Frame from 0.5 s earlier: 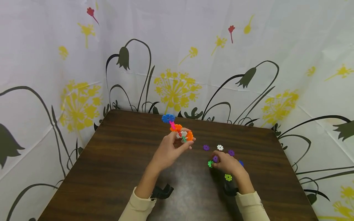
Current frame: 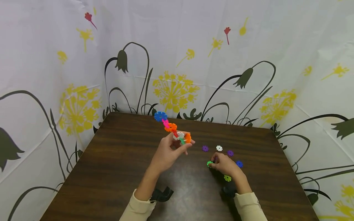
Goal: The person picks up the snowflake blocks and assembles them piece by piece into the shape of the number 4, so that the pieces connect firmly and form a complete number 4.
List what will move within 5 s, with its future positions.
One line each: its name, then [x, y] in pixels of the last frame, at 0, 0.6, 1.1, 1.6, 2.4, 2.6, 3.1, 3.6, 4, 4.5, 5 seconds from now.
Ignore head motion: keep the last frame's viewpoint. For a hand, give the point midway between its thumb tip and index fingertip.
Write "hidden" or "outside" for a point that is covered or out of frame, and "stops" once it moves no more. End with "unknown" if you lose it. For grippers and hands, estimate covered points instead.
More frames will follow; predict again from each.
multicolored snowflake block assembly: [175, 133] [171, 138] [176, 133] [183, 133] [188, 135] [188, 135] [181, 131] [167, 124] [173, 127] [181, 130] [186, 132]
green snowflake block: [210, 164] [207, 163] [208, 142] [206, 136] [204, 144] [205, 142] [195, 133] [179, 125] [184, 131] [191, 139] [193, 141]
purple snowflake block: [215, 160] [215, 160] [215, 160] [215, 160] [215, 160] [215, 160] [215, 160] [215, 160] [214, 161] [207, 152] [204, 139]
left hand: [184, 140] [185, 140] [187, 144] [190, 149] [192, 153] [194, 151] [188, 140] [175, 130] [176, 131] [181, 136] [183, 138]
right hand: [203, 163] [202, 161] [203, 142] [198, 135] [195, 143] [196, 143] [205, 152] [206, 158] [206, 161] [201, 153] [199, 141]

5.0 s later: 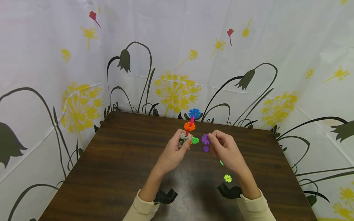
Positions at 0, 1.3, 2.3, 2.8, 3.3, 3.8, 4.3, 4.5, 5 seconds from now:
multicolored snowflake block assembly: [188, 132] [190, 136] [161, 125] [157, 123] [161, 124] [165, 124] [165, 123] [164, 123] [161, 123]
green snowflake block: [195, 141] [195, 142] [176, 131] [173, 130] [176, 131] [179, 132] [178, 132] [177, 133] [174, 134]
purple snowflake block: [206, 139] [201, 141] [176, 128] [171, 126] [177, 128] [179, 128] [178, 128] [177, 129] [173, 131]
purple snowflake block: [206, 149] [206, 149] [204, 151] [200, 150] [198, 131] [191, 122] [189, 122] [188, 123] [184, 125]
left hand: [185, 138] [185, 140] [166, 129] [162, 128] [167, 128] [169, 129] [169, 129] [168, 129] [165, 130]
right hand: [201, 141] [199, 140] [198, 151] [195, 150] [193, 130] [187, 121] [184, 123] [182, 123] [179, 125]

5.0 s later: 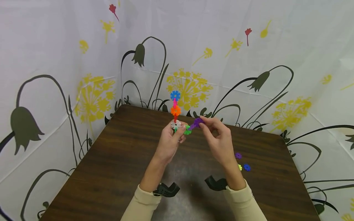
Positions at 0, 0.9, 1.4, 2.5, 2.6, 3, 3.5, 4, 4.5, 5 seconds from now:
multicolored snowflake block assembly: [175, 119] [177, 131] [186, 132] [182, 134] [181, 134] [182, 134] [182, 134] [184, 135] [183, 138] [187, 141]
green snowflake block: [188, 130] [195, 131] [204, 137] [200, 134] [200, 134] [201, 135] [201, 137] [202, 139] [201, 142] hidden
purple snowflake block: [192, 126] [198, 127] [206, 131] [199, 128] [199, 127] [199, 128] [202, 131] [203, 133] [203, 135] [206, 139]
purple snowflake block: [198, 122] [202, 122] [210, 125] [199, 121] [199, 121] [200, 121] [202, 123] [205, 127] [206, 130] [210, 135]
white snowflake block: hidden [228, 150] [227, 149] [233, 151] [233, 152] [235, 149] [234, 141] [219, 126] [215, 126] [218, 131]
left hand: [179, 126] [185, 130] [193, 134] [188, 132] [188, 132] [189, 132] [190, 132] [195, 129] [195, 133] [198, 137]
right hand: [193, 122] [216, 138] [221, 147] [224, 148] [225, 148] [227, 148] [227, 141] [217, 127] [211, 126] [214, 132]

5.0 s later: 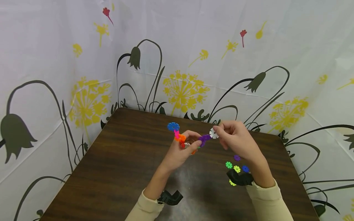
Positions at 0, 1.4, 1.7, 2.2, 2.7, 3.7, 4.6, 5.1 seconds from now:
multicolored snowflake block assembly: [183, 144] [184, 144] [185, 143] [179, 142] [174, 138] [175, 139] [186, 144] [186, 144]
green snowflake block: hidden hidden hidden [192, 148] [189, 145] [188, 147] [199, 152] [199, 152]
purple snowflake block: [202, 142] [199, 146] [199, 144] [195, 142] [191, 139] [191, 141] [203, 147] [202, 147]
purple snowflake block: [206, 138] [201, 141] [201, 139] [198, 137] [194, 132] [194, 135] [206, 141] [206, 141]
white snowflake block: [213, 133] [207, 139] [207, 135] [204, 131] [198, 126] [198, 128] [212, 136] [212, 137]
purple snowflake block: [237, 158] [237, 158] [237, 158] [237, 158] [237, 158] [235, 156] [236, 129] [228, 130]
left hand: [194, 139] [193, 143] [193, 140] [188, 138] [183, 133] [184, 136] [197, 140] [197, 141]
right hand: [210, 134] [203, 140] [205, 136] [224, 146] [232, 153] [229, 153] [220, 129] [214, 130]

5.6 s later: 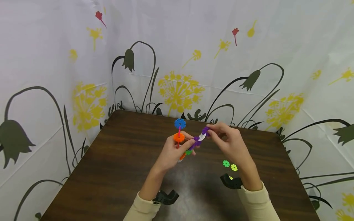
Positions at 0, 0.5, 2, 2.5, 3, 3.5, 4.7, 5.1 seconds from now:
multicolored snowflake block assembly: [179, 144] [175, 142] [173, 143] [172, 142] [168, 144] [170, 147] [171, 143] [168, 141]
green snowflake block: [188, 152] [187, 150] [186, 151] [185, 151] [183, 149] hidden [184, 149] [181, 148]
purple snowflake block: [191, 148] [190, 143] [189, 145] [189, 145] [185, 145] [187, 149] [186, 145] [183, 142]
purple snowflake block: [197, 141] [193, 138] [193, 139] [192, 139] [189, 140] [191, 144] [190, 139] [186, 136]
white snowflake block: [202, 137] [198, 132] [196, 133] [197, 134] [194, 136] [196, 142] [195, 134] [190, 131]
purple snowflake block: [206, 131] [201, 126] [199, 125] [203, 129] [199, 130] [201, 138] [200, 128] [194, 125]
neon yellow snowflake block: [234, 167] [234, 167] [235, 164] [225, 152] [210, 148] [198, 149] [197, 142] [194, 140]
left hand: [188, 141] [185, 137] [184, 139] [183, 139] [180, 139] [181, 144] [183, 138] [179, 136]
right hand: [200, 131] [210, 142] [227, 163] [219, 153] [206, 149] [195, 150] [204, 150] [219, 166]

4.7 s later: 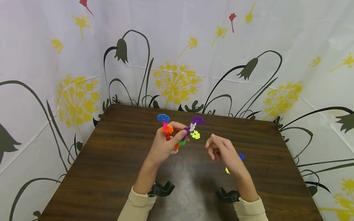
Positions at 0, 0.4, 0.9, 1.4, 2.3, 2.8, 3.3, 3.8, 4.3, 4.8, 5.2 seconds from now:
multicolored snowflake block assembly: [168, 136] [165, 135] [165, 134] [163, 137] [171, 138] [169, 138] [164, 133] [167, 134] [170, 134] [173, 135] [176, 136]
green snowflake block: [182, 142] [179, 142] [179, 141] [180, 140] [184, 144] [183, 145] [178, 139] [180, 141] [182, 144] [185, 146] [187, 147]
purple snowflake block: [184, 138] [181, 135] [182, 134] [183, 136] [186, 138] [185, 139] [180, 132] [183, 135] [185, 138] [189, 141] [192, 143]
purple snowflake block: [188, 131] [183, 129] [183, 129] [182, 130] [189, 132] [188, 133] [181, 126] [186, 129] [188, 131] [193, 135] [196, 137]
white snowflake block: [192, 127] [188, 124] [187, 123] [187, 127] [194, 128] [193, 128] [184, 121] [192, 124] [193, 127] [200, 131] [203, 133]
purple snowflake block: [197, 120] [191, 117] [191, 117] [191, 120] [198, 121] [197, 122] [188, 113] [197, 118] [197, 120] [205, 125] [208, 128]
neon yellow snowflake block: [195, 134] [191, 132] [191, 132] [192, 133] [197, 136] [196, 137] [189, 129] [193, 133] [195, 136] [199, 141] [202, 143]
neon yellow snowflake block: [227, 171] [227, 171] [228, 170] [219, 153] [206, 138] [203, 138] [196, 130] [200, 136] [201, 140] [205, 144] [208, 148]
green snowflake block: [224, 154] [224, 154] [224, 154] hidden hidden hidden hidden [224, 153] [223, 156] [219, 145] [213, 131]
left hand: [180, 131] [176, 129] [176, 128] [176, 130] [182, 132] [181, 134] [174, 125] [176, 129] [178, 132] [183, 136] [186, 137]
right hand: [203, 142] [217, 158] [220, 170] [212, 154] [198, 141] [195, 140] [204, 140] [217, 152] [216, 155] [213, 145] [207, 129]

